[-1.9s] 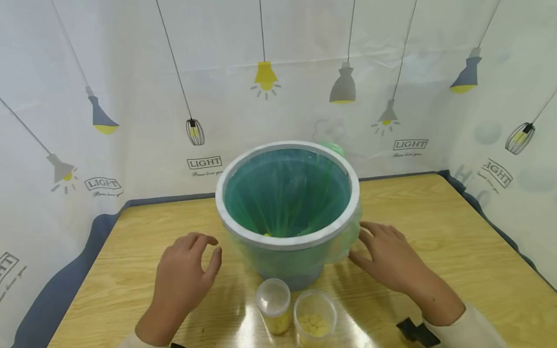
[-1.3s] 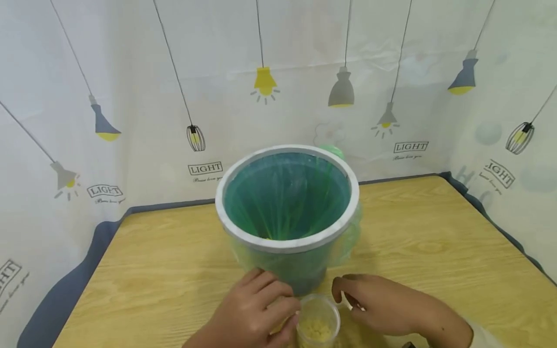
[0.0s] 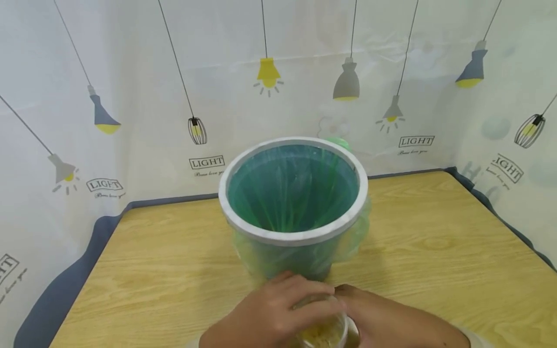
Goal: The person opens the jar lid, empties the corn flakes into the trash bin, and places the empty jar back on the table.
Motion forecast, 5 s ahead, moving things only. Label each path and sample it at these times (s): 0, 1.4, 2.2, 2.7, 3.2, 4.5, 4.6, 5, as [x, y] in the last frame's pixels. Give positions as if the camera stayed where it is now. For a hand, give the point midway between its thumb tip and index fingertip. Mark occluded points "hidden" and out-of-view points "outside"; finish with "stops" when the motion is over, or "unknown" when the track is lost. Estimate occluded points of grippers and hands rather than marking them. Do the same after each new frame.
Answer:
wide clear plastic jar of corn flakes: [324, 334] [330, 330] [331, 331] [332, 330] [331, 327] [330, 323] [331, 324] [335, 331]
wide clear round jar lid: [319, 321] hidden hidden [307, 318] [306, 315] [305, 309] [305, 310] [309, 322]
right hand: [299, 331] [314, 321] [314, 321] [311, 318] [309, 314] [308, 311] [309, 311] [314, 319]

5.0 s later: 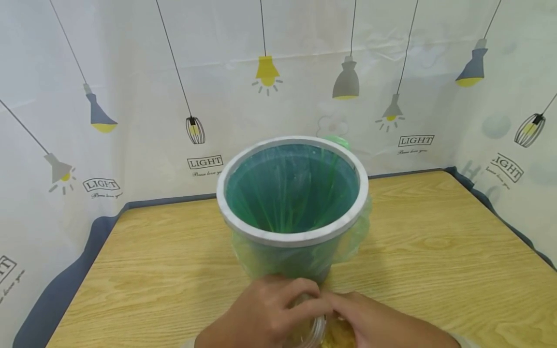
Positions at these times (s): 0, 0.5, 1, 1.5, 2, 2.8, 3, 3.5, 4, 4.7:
wide clear plastic jar of corn flakes: [335, 333] [334, 331] [332, 329] [331, 327] [330, 323] stops
wide clear round jar lid: [308, 324] [307, 323] [306, 319] [306, 317] [304, 312] [304, 312] stops
left hand: [329, 323] [330, 320] [330, 311] [330, 310] [326, 302] [325, 301] [324, 302] [323, 300] stops
right hand: [313, 321] [311, 320] [309, 318] [310, 318] [312, 311] stops

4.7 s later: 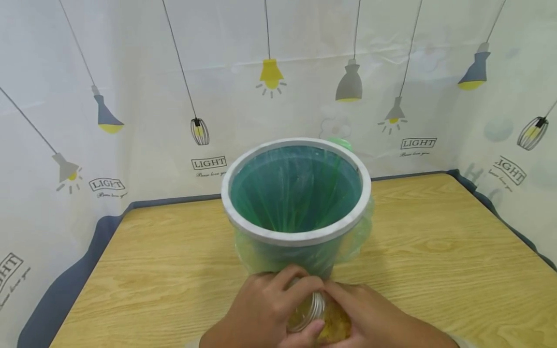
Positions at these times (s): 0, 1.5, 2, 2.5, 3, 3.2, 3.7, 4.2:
wide clear round jar lid: [306, 306] [306, 306] [306, 304] [304, 303] [298, 300] [297, 299] [292, 296] [289, 293]
left hand: [323, 297] [323, 297] [321, 295] [318, 292] [315, 289] [315, 289] [309, 283] [306, 280]

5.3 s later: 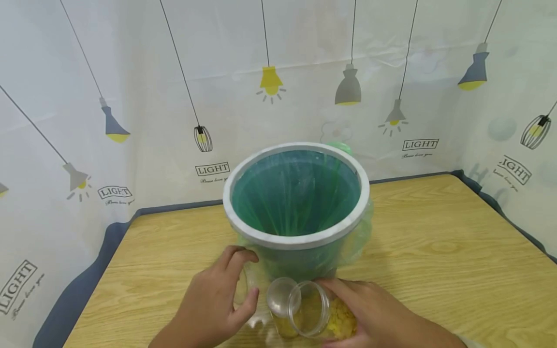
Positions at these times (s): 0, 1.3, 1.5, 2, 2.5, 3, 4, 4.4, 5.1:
wide clear round jar lid: [244, 286] [234, 301] [234, 307] [235, 311] [235, 310] [235, 309] [234, 307] [237, 311] [236, 315]
left hand: [259, 270] [251, 294] [250, 301] [248, 305] [245, 304] [248, 296] [244, 291] [241, 296] [246, 309]

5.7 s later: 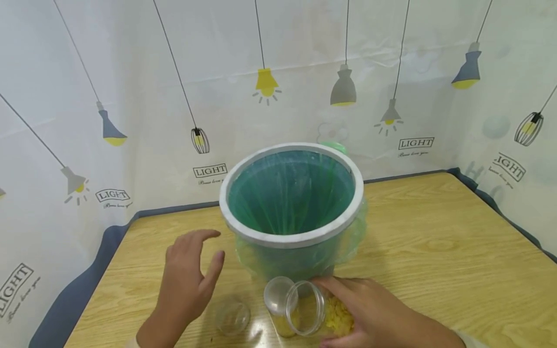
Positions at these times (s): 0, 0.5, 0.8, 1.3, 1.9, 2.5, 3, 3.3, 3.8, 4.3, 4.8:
wide clear plastic jar of corn flakes: [320, 312] [321, 312] [320, 311] [322, 311] [346, 283] [384, 200] [362, 151] [342, 138] [333, 143] [330, 151] [322, 159]
left hand: [225, 240] [220, 190] [227, 183] [235, 190] [237, 194] [237, 195] [237, 195] [237, 195] [237, 195] [237, 194] [235, 190]
right hand: [311, 304] [311, 303] [311, 302] [312, 303] [335, 279] [364, 202] [349, 158] [334, 143] [326, 148] [328, 156] [317, 160]

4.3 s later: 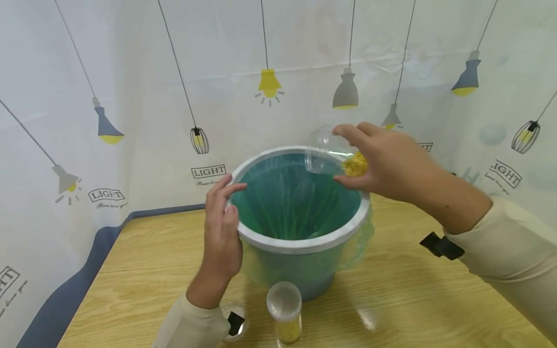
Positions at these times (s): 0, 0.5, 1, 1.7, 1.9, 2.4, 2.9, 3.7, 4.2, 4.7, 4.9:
wide clear plastic jar of corn flakes: [337, 155] [329, 162] [324, 166] [320, 168] [319, 169] [318, 169] [318, 170] [318, 172] [316, 173] stops
right hand: [335, 159] [324, 163] [321, 167] [319, 171] [318, 171] stops

